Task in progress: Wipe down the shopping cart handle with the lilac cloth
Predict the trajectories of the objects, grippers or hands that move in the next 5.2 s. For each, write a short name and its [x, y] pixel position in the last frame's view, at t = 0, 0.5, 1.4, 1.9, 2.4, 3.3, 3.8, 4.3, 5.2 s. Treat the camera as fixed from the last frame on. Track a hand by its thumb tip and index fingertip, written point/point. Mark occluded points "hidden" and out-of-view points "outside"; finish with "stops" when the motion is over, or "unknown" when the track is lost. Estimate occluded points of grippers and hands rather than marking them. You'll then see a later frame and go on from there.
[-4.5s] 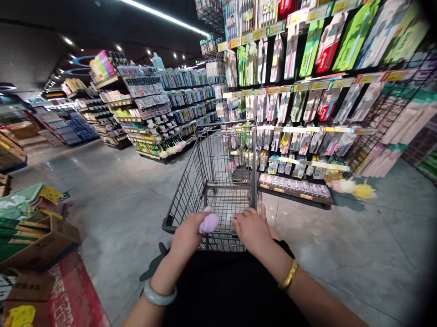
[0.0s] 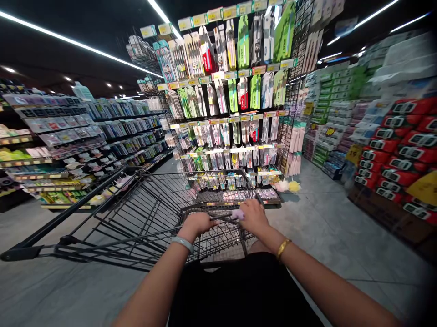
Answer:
lilac cloth: [238, 214] [250, 214] [218, 226] [218, 223] [251, 208] [241, 217] [220, 224] [237, 214] [248, 210]
dark wire shopping cart: [178, 223] [181, 222] [182, 221] [184, 221] [190, 221] [196, 221] [199, 220] [206, 219] [226, 215]
left hand: [221, 222]/[207, 233] [222, 222]/[207, 233] [221, 230]/[211, 235] [221, 230]/[214, 232] [207, 222]/[191, 239] [214, 223]/[200, 234] [199, 228]/[181, 245] [209, 226]/[192, 241] [204, 222]/[196, 235]
right hand: [242, 218]/[241, 212] [251, 206]/[248, 198] [226, 224]/[218, 219] [225, 222]/[219, 217] [252, 210]/[248, 208] [245, 216]/[238, 211] [227, 225]/[218, 218] [243, 217]/[236, 211] [247, 213]/[242, 210]

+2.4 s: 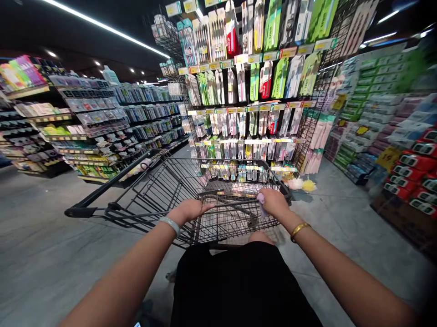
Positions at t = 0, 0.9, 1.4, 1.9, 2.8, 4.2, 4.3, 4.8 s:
lilac cloth: [261, 198] [250, 204] [229, 208] [247, 202] [258, 199] [243, 208] [252, 199] [288, 196]
dark wire shopping cart: [201, 202] [207, 202] [210, 201] [217, 201] [236, 200] [237, 200] [236, 196] [233, 194]
left hand: [217, 204]/[201, 217] [224, 205]/[209, 215] [209, 208]/[191, 221] [219, 208]/[202, 219] [214, 204]/[205, 215] [210, 212]/[207, 214] [210, 210]/[207, 214] [275, 197]/[262, 201]
right hand: [262, 200]/[258, 197] [254, 204]/[248, 199] [235, 210]/[228, 202] [252, 205]/[246, 198] [257, 201]/[252, 198] [247, 209]/[242, 201] [259, 205]/[254, 198] [295, 198]/[293, 193]

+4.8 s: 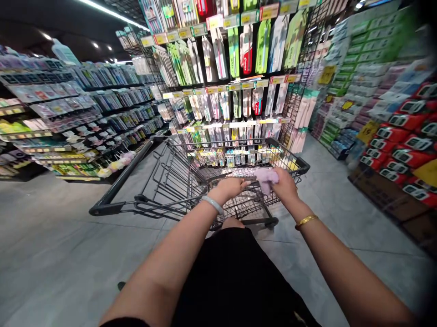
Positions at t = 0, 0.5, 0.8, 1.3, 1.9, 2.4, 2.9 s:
lilac cloth: [266, 178] [273, 189] [273, 183] [263, 187] [276, 180] [284, 176] hidden
dark wire shopping cart: [212, 182] [217, 178] [216, 176] [219, 175] [224, 172] stops
left hand: [252, 181]/[242, 186] [253, 180]/[241, 190] [251, 180]/[239, 189] [246, 179]/[235, 188] [272, 171]/[261, 177] [270, 172]/[258, 178] [268, 172]/[257, 178]
right hand: [273, 179]/[271, 175] [270, 194]/[271, 191] [270, 186]/[274, 180] [260, 191]/[263, 185] [275, 183]/[279, 177] [285, 177]/[289, 173] unknown

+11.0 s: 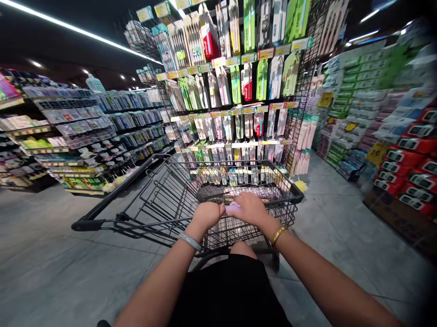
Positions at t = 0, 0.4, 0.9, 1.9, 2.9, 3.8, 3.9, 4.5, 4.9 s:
lilac cloth: [233, 210] [236, 203] [225, 201] [239, 205] [267, 205] [241, 208] [256, 205] [265, 204] [254, 207]
left hand: [224, 205]/[216, 214] [222, 205]/[214, 215] [218, 205]/[212, 216] [218, 208]/[211, 226] [216, 209]/[208, 228] [228, 204]/[227, 208] [232, 207]/[227, 216] [231, 208]/[225, 224] [230, 210]/[225, 224]
right hand: [228, 214]/[237, 204] [235, 203]/[238, 204] [226, 199]/[229, 204] [239, 203]/[243, 208] [266, 204]/[266, 204] [252, 215]/[246, 214] [265, 211]/[260, 210] [269, 207]/[265, 206] [262, 212]/[257, 209]

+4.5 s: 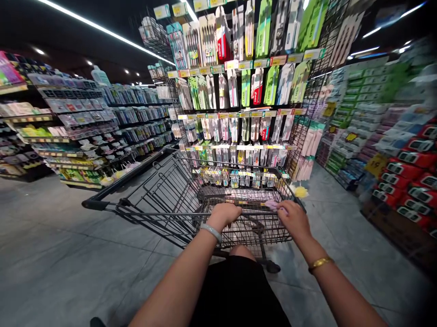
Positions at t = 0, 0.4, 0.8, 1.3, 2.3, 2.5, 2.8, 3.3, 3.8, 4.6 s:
lilac cloth: [274, 206] [263, 209] [248, 209] [247, 209] [246, 211] [238, 208] [243, 209] [227, 216] [231, 232] [235, 227]
dark wire shopping cart: [208, 200] [209, 199] [208, 199] [206, 200] [204, 201] [204, 202] [196, 205] [190, 207] [180, 211] [183, 207]
left hand: [240, 209]/[233, 224] [238, 210]/[233, 224] [238, 209]/[232, 221] [234, 209]/[229, 220] [223, 206]/[217, 219] [222, 204]/[217, 210] [231, 210]/[227, 216] [212, 212]/[213, 214] [234, 236]/[225, 216] [239, 250]/[228, 222]
right hand: [278, 210]/[273, 209] [271, 214]/[265, 211] [254, 212]/[251, 210] [250, 216]/[246, 209] [249, 211]/[247, 208] [243, 212]/[238, 209] [249, 215]/[242, 212] [238, 222]/[231, 220] [234, 232]/[228, 233] [237, 222]/[233, 223]

